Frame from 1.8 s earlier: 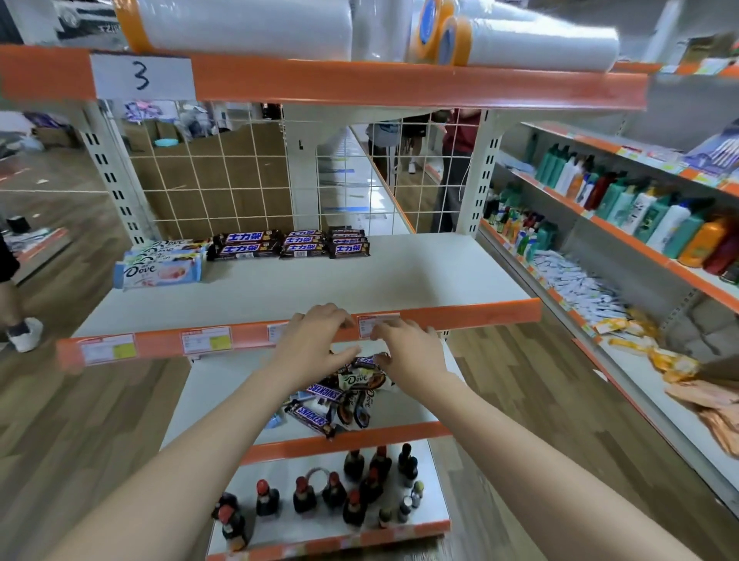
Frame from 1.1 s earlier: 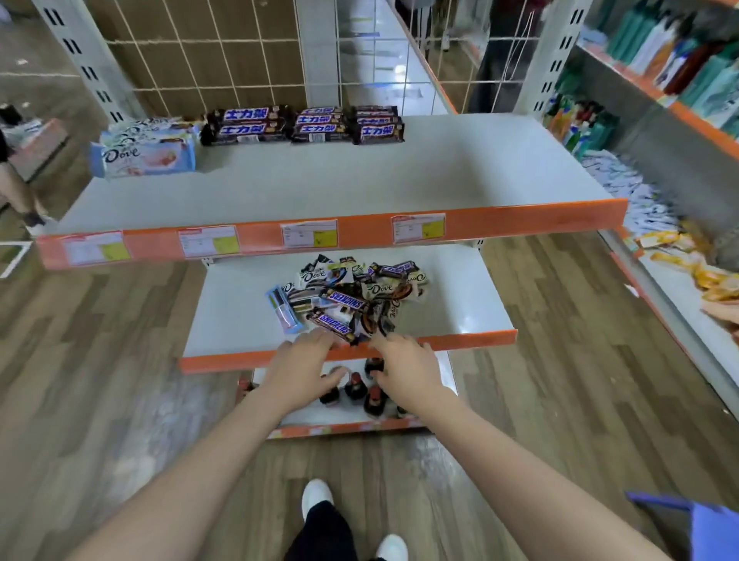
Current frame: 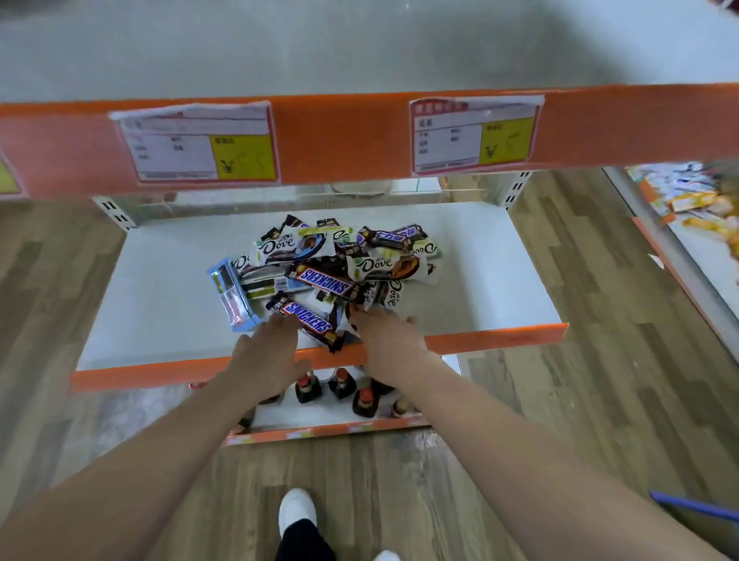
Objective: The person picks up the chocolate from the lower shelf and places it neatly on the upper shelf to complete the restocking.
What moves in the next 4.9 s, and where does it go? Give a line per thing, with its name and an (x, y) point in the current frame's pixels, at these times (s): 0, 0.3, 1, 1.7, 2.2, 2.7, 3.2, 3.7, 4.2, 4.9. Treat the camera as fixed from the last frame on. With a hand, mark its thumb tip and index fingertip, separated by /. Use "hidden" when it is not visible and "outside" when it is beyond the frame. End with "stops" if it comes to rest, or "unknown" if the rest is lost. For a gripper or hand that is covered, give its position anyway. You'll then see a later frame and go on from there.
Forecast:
Snickers bar: (306, 320) (306, 320) (304, 311) (325, 326) (336, 315) (354, 305) (390, 291) (403, 303) (407, 308) (385, 312)
white Dove bar with brown swirl: (349, 316) (349, 316) (349, 316) hidden hidden hidden hidden (358, 314) (334, 320) (293, 281)
left hand: (312, 356)/(301, 319) (318, 340)/(306, 317) (317, 334)/(311, 325) (313, 340)/(316, 324) (316, 318)/(311, 314) (328, 321)/(329, 318) (375, 339)/(367, 328) (372, 318)/(340, 301) (313, 330)/(294, 317) (301, 296)/(282, 297)
right hand: (371, 348)/(355, 307) (374, 329)/(362, 302) (394, 324)/(389, 306) (347, 346)/(338, 327) (364, 310)/(372, 288) (355, 302)/(372, 321) (378, 292)/(390, 302) (405, 308)/(418, 298) (427, 312)/(422, 302) (401, 318)/(399, 300)

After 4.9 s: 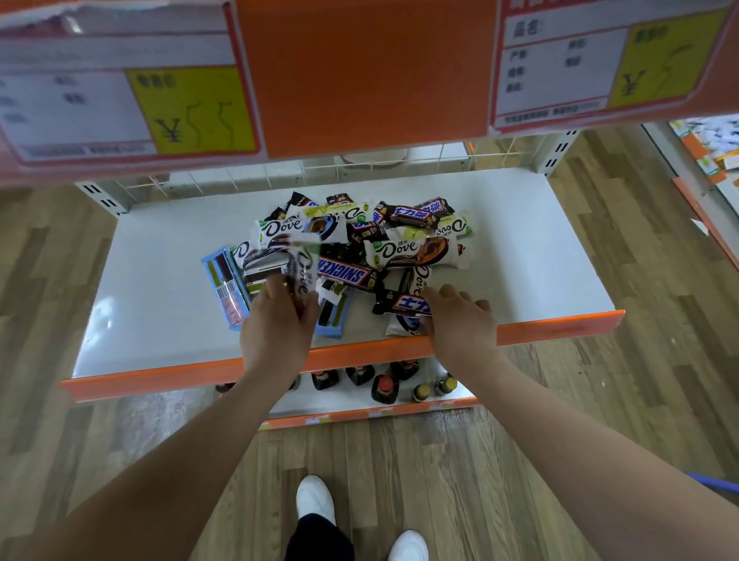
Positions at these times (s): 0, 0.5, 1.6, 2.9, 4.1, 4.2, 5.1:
Snickers bar: (409, 304) (413, 304) (416, 313) (426, 280) outside outside outside
white Dove bar with brown swirl: (301, 273) (338, 310) (324, 315) (153, 284) outside outside outside
left hand: (311, 290)/(289, 292) (333, 319)/(323, 290) (309, 340)/(303, 307) outside outside outside outside
right hand: (428, 311)/(425, 289) (428, 314)/(428, 289) (431, 332)/(436, 306) (498, 344)/(464, 235) outside outside outside

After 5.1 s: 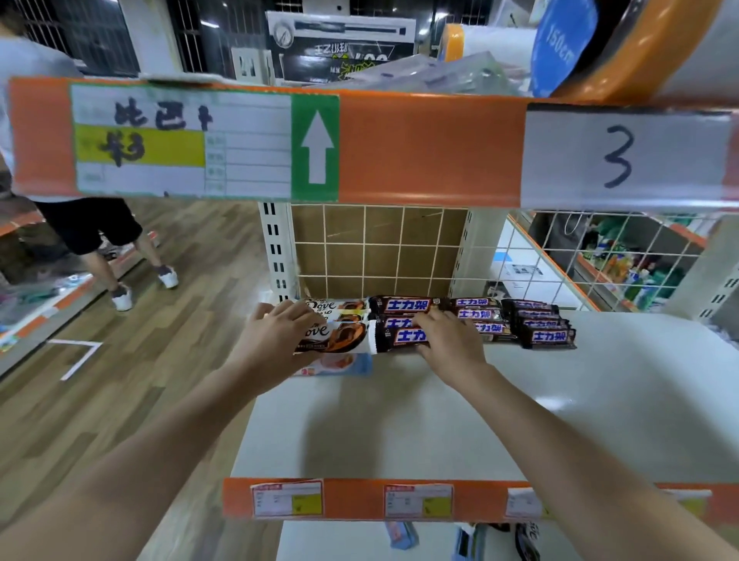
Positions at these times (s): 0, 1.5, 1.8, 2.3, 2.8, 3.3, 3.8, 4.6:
white Dove bar with brown swirl: (330, 337) (330, 364) (329, 363) (305, 354) stops
left hand: (317, 361)/(319, 326) (320, 377)/(323, 347) (326, 375)/(331, 342) (388, 382)/(392, 345) (526, 425)/(525, 383) (645, 535)/(632, 476) outside outside
right hand: (414, 340)/(411, 314) (432, 346)/(422, 328) (441, 351)/(427, 332) (514, 370)/(499, 345) (680, 413)/(652, 372) outside/(724, 456) outside outside

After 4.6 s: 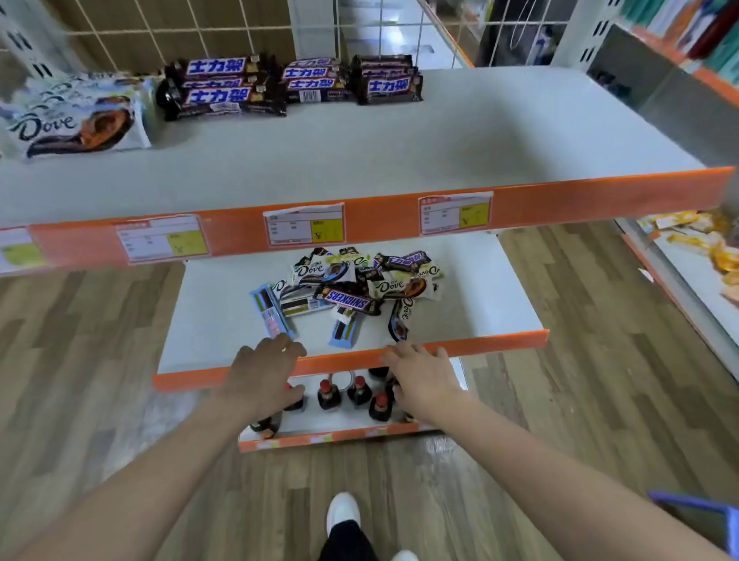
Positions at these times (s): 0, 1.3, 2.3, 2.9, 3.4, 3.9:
Snickers bar: (348, 300) (343, 295) (376, 303) (394, 299) (381, 316) (382, 318)
white Dove bar with blue swirl: (344, 312) (344, 312) (344, 312) (344, 312) (344, 312) (357, 302)
left hand: (309, 377)/(307, 343) (336, 324)/(326, 300) (346, 331)/(337, 305) (345, 333)/(338, 305) (343, 331)/(336, 305) (352, 312)/(346, 299)
right hand: (400, 379)/(383, 348) (360, 300)/(354, 282) (379, 300)/(393, 304) (401, 302)/(406, 305) (384, 319)/(376, 309) (391, 317)/(388, 299)

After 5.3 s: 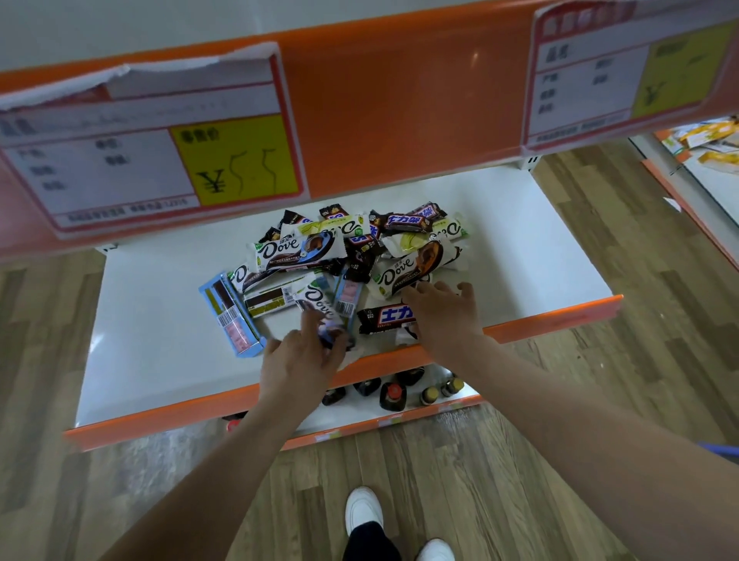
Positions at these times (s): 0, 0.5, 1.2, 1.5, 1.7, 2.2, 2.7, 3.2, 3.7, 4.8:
Snickers bar: (394, 316) (403, 308) (403, 315) (409, 334) (414, 352) (429, 352) (491, 323) (501, 49) outside outside
white Dove bar with blue swirl: (323, 311) (335, 331) (326, 330) (323, 345) (306, 357) (264, 405) (249, 436) hidden hidden outside
left hand: (345, 331)/(320, 320) (306, 355)/(321, 313) (312, 358)/(299, 334) (307, 371)/(295, 347) (291, 391)/(274, 361) (236, 507)/(205, 433) outside/(167, 491) unknown
right hand: (418, 317)/(406, 290) (422, 315)/(414, 289) (425, 321)/(414, 298) (436, 331)/(416, 297) (452, 351)/(428, 318) (503, 419)/(478, 357) (639, 522)/(612, 403) outside unknown

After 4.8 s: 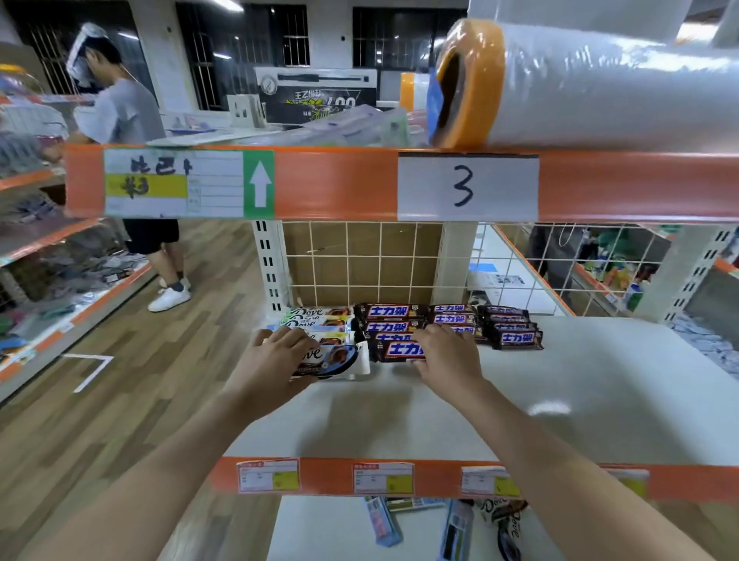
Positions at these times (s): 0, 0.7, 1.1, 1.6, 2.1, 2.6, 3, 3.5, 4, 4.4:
Snickers bar: (404, 349) (394, 353) (392, 352) (389, 353) (390, 351) (400, 351) stops
white Dove bar with blue swirl: (328, 360) (318, 351) (312, 352) (312, 366) (311, 371) (315, 376) stops
left hand: (313, 383)/(313, 352) (307, 370)/(307, 341) (298, 376)/(299, 347) (298, 386)/(302, 355) (304, 382)/(300, 353) (353, 384)/(349, 354) (441, 411)/(436, 379) (548, 466)/(526, 423) outside/(558, 537) outside
right hand: (413, 354)/(411, 332) (392, 362)/(399, 336) (390, 357)/(397, 329) (379, 353)/(387, 325) (381, 351)/(388, 325) (457, 372)/(459, 342) (566, 408)/(564, 373) (656, 458)/(640, 419) outside/(633, 542) outside

